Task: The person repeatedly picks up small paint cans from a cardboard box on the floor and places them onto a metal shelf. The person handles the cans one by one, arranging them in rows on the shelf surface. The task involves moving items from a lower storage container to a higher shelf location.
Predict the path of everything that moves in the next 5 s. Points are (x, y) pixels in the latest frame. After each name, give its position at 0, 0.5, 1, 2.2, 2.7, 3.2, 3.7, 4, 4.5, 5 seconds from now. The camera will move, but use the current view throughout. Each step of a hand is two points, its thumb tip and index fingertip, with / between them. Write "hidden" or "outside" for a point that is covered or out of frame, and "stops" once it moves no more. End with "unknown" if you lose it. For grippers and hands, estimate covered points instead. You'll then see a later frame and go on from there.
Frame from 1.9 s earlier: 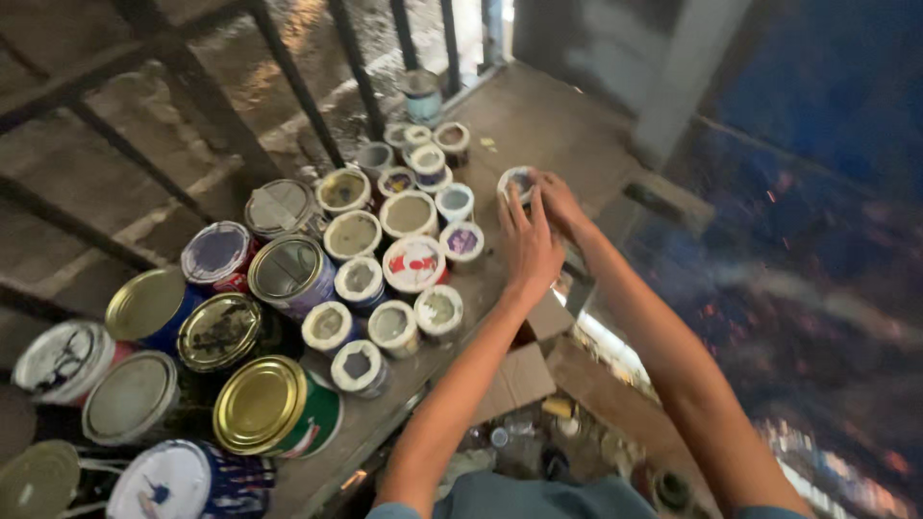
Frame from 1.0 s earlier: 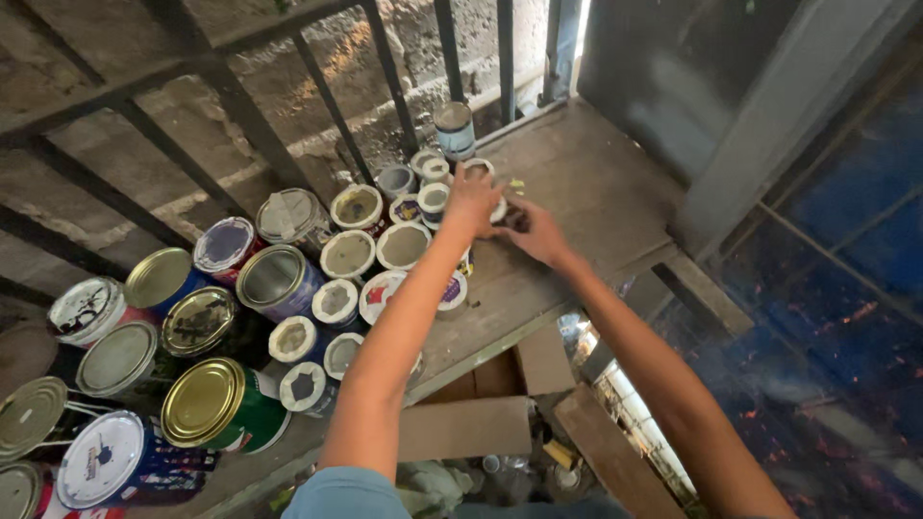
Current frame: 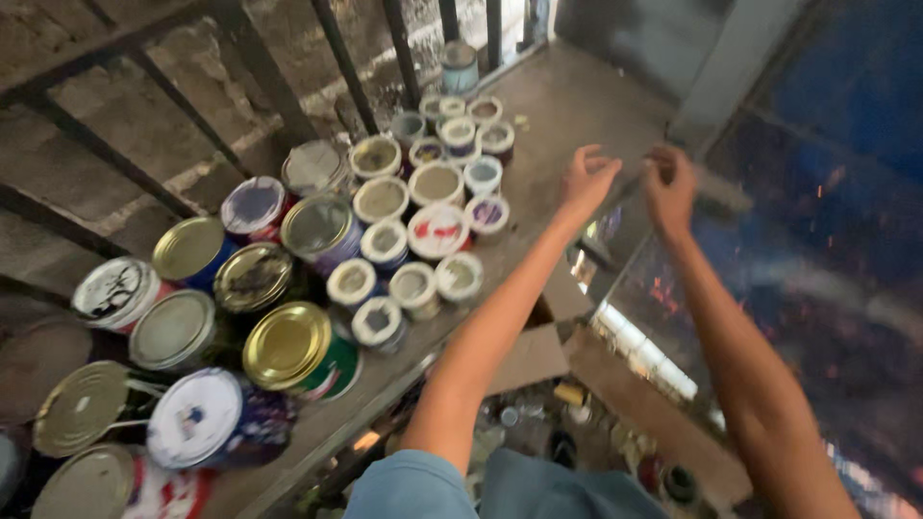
left hand: (619, 162)/(596, 144) (593, 398)/(584, 365) outside outside outside outside outside outside outside outside
right hand: (649, 166)/(652, 150) (648, 391)/(663, 374) outside outside outside outside outside outside outside outside

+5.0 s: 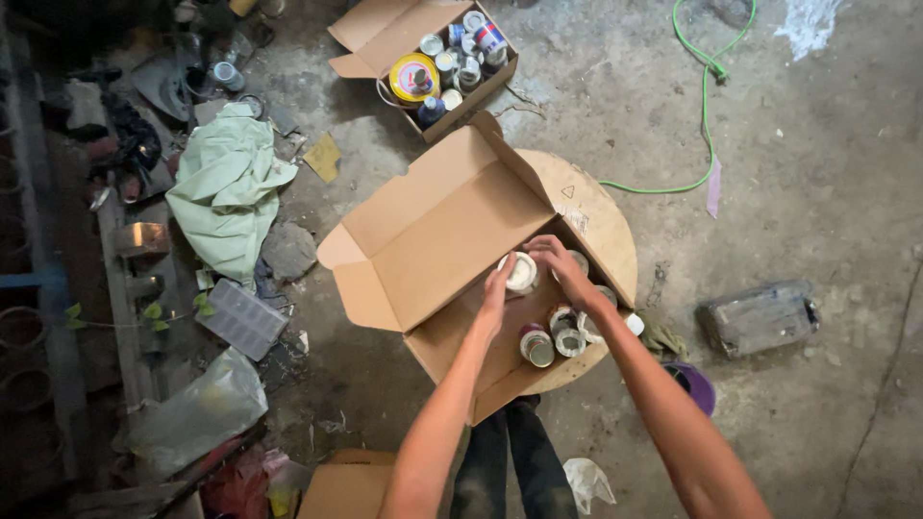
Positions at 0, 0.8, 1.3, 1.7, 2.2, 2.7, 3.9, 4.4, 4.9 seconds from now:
small cream paint can: (518, 272) (382, 459) (6, 378) outside outside outside outside outside outside
left hand: (508, 258)/(520, 265) (350, 426)/(393, 408) outside/(53, 316) outside outside outside outside outside outside
right hand: (531, 259)/(531, 248) (365, 420)/(369, 404) outside/(18, 341) outside outside outside outside outside outside

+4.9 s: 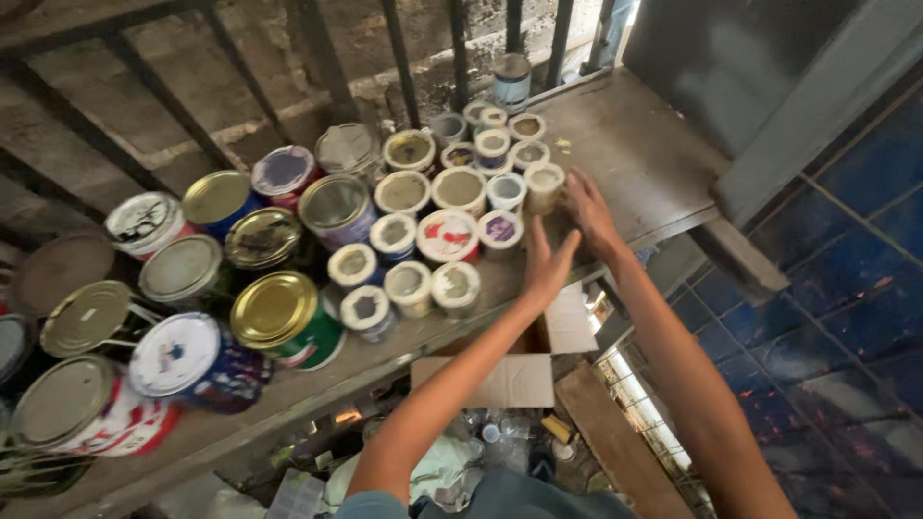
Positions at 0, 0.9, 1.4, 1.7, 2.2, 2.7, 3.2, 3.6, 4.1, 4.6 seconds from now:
left hand: (580, 235)/(538, 215) (544, 338)/(545, 307) outside/(513, 507) outside outside outside outside outside outside outside
right hand: (574, 180)/(570, 170) (568, 328)/(575, 309) outside outside outside outside outside outside outside outside

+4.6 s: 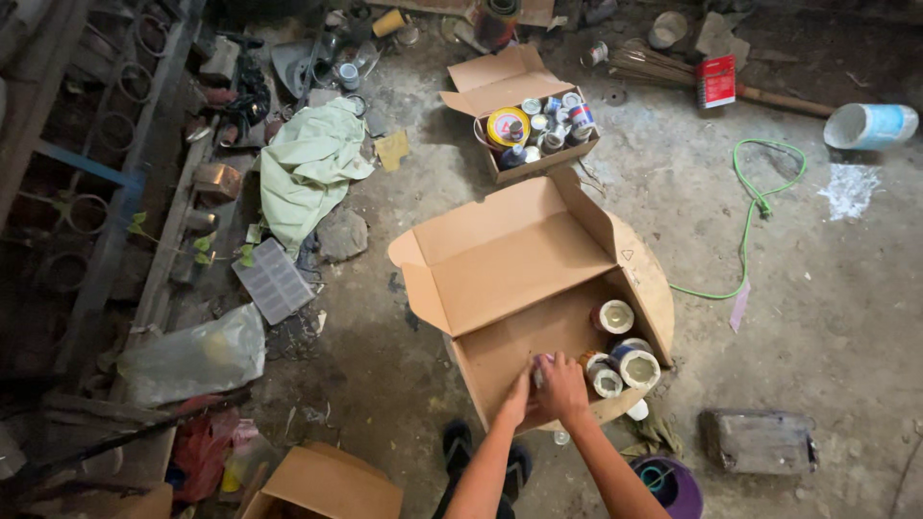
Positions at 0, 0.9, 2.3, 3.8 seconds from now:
small purple paint can with tiny yellow tin on top: (539, 376) (547, 425) outside outside
left hand: (531, 356)/(543, 366) (519, 368)/(545, 377) outside outside
right hand: (543, 384)/(544, 356) (531, 397)/(541, 370) outside outside

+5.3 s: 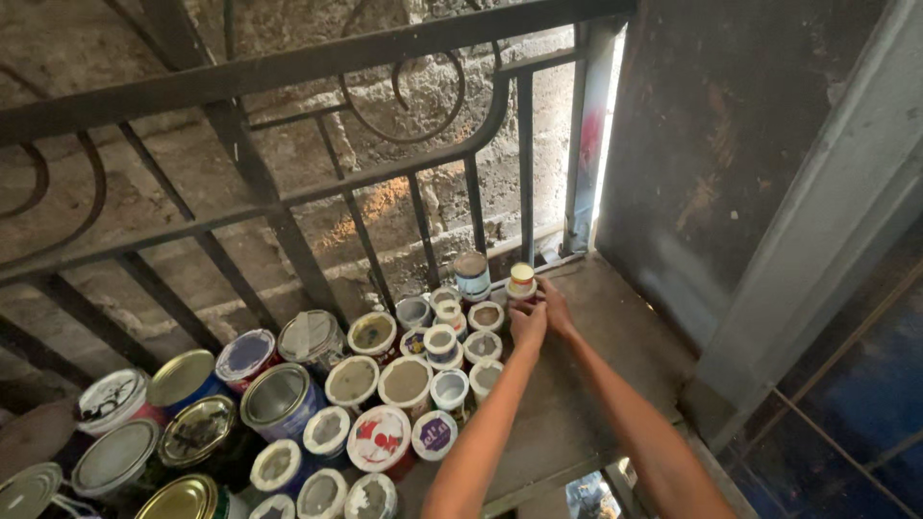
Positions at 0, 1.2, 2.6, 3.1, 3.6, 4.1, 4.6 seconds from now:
small purple paint can with tiny yellow tin on top: (521, 285) (512, 274) (507, 271) (496, 264) (496, 264) (496, 264) hidden
left hand: (544, 299)/(518, 301) (514, 290)/(511, 289) (528, 295)/(500, 277) (555, 306)/(522, 286) (573, 336)/(554, 325) outside outside
right hand: (517, 300)/(528, 271) (521, 284)/(519, 268) (521, 294)/(516, 258) (535, 285)/(531, 259) (566, 315)/(568, 300) (541, 500)/(563, 477) outside

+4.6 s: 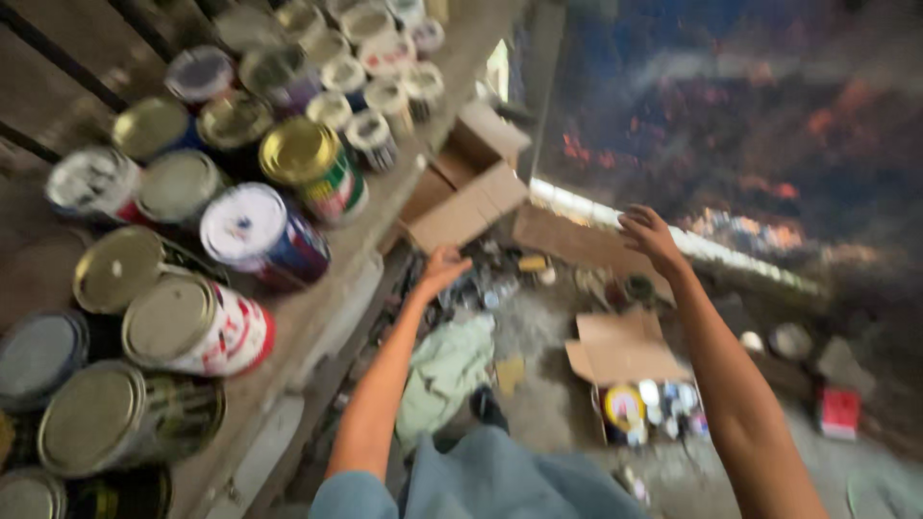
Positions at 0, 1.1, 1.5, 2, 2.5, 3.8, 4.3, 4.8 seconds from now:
left hand: (477, 260)/(464, 249) (575, 430)/(560, 394) (559, 518)/(555, 477) outside/(504, 494) outside outside outside outside
right hand: (623, 219)/(627, 207) (641, 454)/(646, 423) (608, 490)/(611, 467) outside/(592, 513) outside outside outside outside

